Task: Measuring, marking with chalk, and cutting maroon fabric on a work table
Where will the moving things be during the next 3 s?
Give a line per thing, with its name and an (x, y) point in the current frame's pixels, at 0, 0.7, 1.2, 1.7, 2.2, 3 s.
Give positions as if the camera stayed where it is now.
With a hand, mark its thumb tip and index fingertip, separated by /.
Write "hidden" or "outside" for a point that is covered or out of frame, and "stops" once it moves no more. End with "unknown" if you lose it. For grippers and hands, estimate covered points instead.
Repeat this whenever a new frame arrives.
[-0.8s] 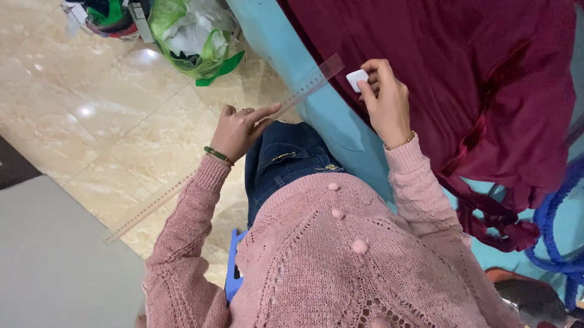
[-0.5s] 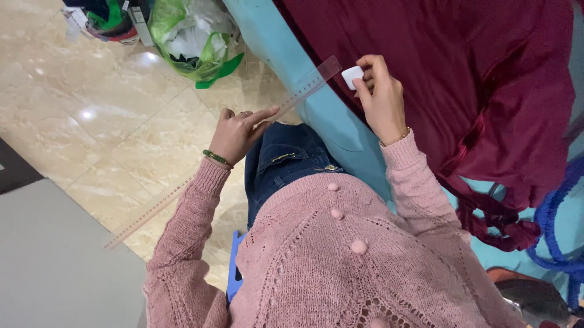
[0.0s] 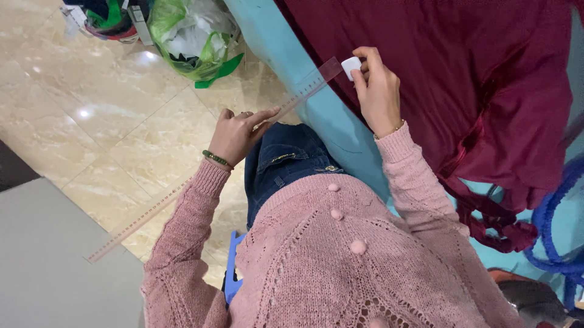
long clear plastic ruler: (214, 160) (211, 162) (204, 175) (235, 178) (253, 200) (227, 169)
white square tailor's chalk: (351, 67) (345, 62) (343, 63) (398, 102) (378, 61) (327, 30)
left hand: (270, 124)/(276, 109) (270, 123)/(275, 109) (272, 124)/(278, 111) (261, 138)/(264, 123) (270, 163)/(269, 148) (249, 134)/(245, 114)
right hand: (356, 72)/(355, 55) (349, 66)/(346, 53) (346, 65)/(344, 60) (404, 96)/(403, 93) (383, 52)/(378, 54) (330, 19)/(326, 25)

